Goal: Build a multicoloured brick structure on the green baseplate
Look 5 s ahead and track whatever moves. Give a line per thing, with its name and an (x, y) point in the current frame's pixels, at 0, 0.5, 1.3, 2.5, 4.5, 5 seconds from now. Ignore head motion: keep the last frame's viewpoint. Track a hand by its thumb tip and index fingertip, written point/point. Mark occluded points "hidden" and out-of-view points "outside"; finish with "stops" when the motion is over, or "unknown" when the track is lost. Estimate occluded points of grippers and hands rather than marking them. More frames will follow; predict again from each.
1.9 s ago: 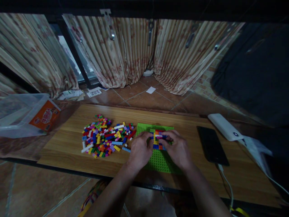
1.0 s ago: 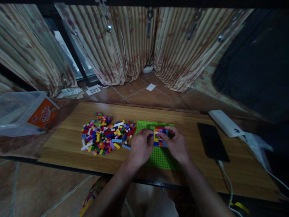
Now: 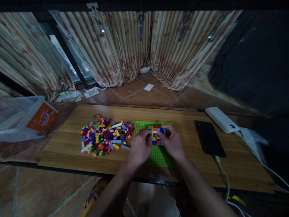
long light blue brick: (126, 148) (125, 148) (123, 149) (147, 147) hidden hidden
left hand: (150, 137)/(153, 134) (142, 131)/(145, 128) (75, 128)/(73, 126) (138, 131)/(139, 130) (133, 134)/(139, 130) (129, 131)/(133, 128)
right hand: (159, 132)/(160, 128) (171, 124)/(168, 125) (126, 151)/(125, 148) (152, 149)/(150, 150) (108, 140)/(104, 139) unknown

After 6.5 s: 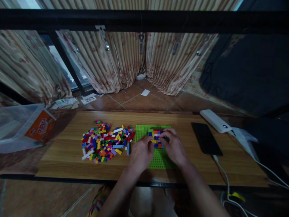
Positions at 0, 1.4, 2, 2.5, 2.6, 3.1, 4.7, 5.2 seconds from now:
long light blue brick: (128, 149) (128, 149) (128, 149) (127, 148) (126, 148) (131, 144) (169, 140) (163, 146)
left hand: (152, 143)/(155, 140) (130, 127)/(133, 125) (92, 129)/(92, 127) (83, 133)/(82, 130) (83, 132)/(82, 130) (88, 131)/(88, 128) unknown
right hand: (160, 137)/(159, 138) (168, 129)/(167, 132) (135, 146)/(130, 146) (127, 153)/(126, 147) (128, 152)/(126, 147) (135, 148)/(132, 143) (172, 146)/(169, 141) (167, 147)/(161, 146)

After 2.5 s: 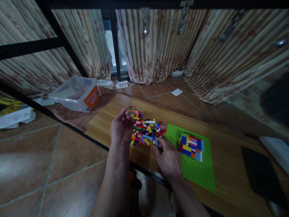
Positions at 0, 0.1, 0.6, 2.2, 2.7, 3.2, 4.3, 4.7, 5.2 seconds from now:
long light blue brick: (156, 141) (156, 141) (165, 139) (210, 153) (200, 156) (181, 154) hidden hidden hidden
right hand: (156, 146)/(155, 140) (157, 145)/(155, 139) (167, 145)/(164, 139) (212, 161)/(207, 153) (204, 158)/(194, 155) (184, 157)/(179, 153) (149, 135)/(148, 133) (146, 133)/(147, 133) (148, 135)/(146, 134)

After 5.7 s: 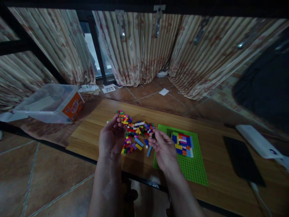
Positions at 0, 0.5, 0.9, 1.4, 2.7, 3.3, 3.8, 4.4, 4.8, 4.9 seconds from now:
black brick: (153, 136) (186, 139) (182, 143) (183, 144) (184, 143) (185, 143) (185, 143) (184, 143) (187, 142) (187, 142)
left hand: (117, 120)/(118, 116) (123, 120)/(123, 117) (130, 119)/(131, 117) stops
right hand: (155, 132)/(154, 132) (185, 141)/(182, 136) (182, 145)/(178, 140) (180, 143)/(177, 139) (180, 143)/(178, 141) (180, 144)/(180, 140) (180, 144)/(181, 141) (180, 144)/(180, 141) (184, 141)/(183, 139) (185, 140)/(183, 138)

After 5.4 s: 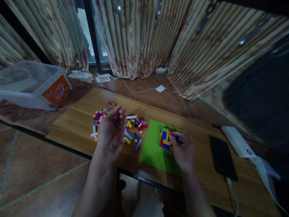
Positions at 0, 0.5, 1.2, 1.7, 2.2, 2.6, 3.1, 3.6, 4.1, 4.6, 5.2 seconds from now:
small yellow brick: hidden hidden hidden hidden hidden hidden (149, 131) (159, 136) (165, 139) (169, 139) hidden
left hand: (119, 110)/(120, 107) (119, 110)/(118, 107) (114, 110)/(114, 107) (113, 109)/(113, 107) (124, 129)/(128, 122) (124, 127)/(128, 126) (152, 133)/(149, 129) (164, 137)/(159, 137) (167, 138)/(163, 141) (172, 144)/(170, 140) (179, 142)/(179, 141)
right hand: (172, 136)/(172, 134) (172, 136)/(172, 134) (144, 147)/(135, 142) (141, 145)/(137, 142) (143, 144)/(140, 142) (146, 144)/(142, 144) (152, 141)/(151, 133) (162, 139)/(158, 137) (171, 139)/(166, 140) (191, 140)/(189, 139) (195, 136)/(191, 136)

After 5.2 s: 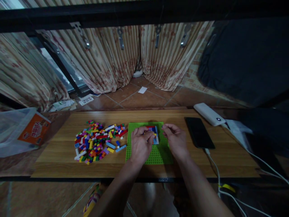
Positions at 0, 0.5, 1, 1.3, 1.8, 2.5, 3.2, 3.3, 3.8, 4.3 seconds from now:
left hand: (153, 135)/(155, 134) (154, 135)/(155, 135) (153, 135)/(155, 135) (153, 135)/(155, 135) (153, 135)/(155, 135) (149, 137)/(153, 134) (150, 139)/(154, 135) (151, 139)/(154, 135) (152, 141)/(156, 136) (154, 143)/(156, 137)
right hand: (163, 126)/(162, 127) (163, 126)/(162, 128) (164, 128)/(164, 127) (164, 128)/(163, 127) (156, 136)/(156, 133) (156, 135)/(154, 136) (154, 135)/(155, 134) (154, 134)/(157, 133) stops

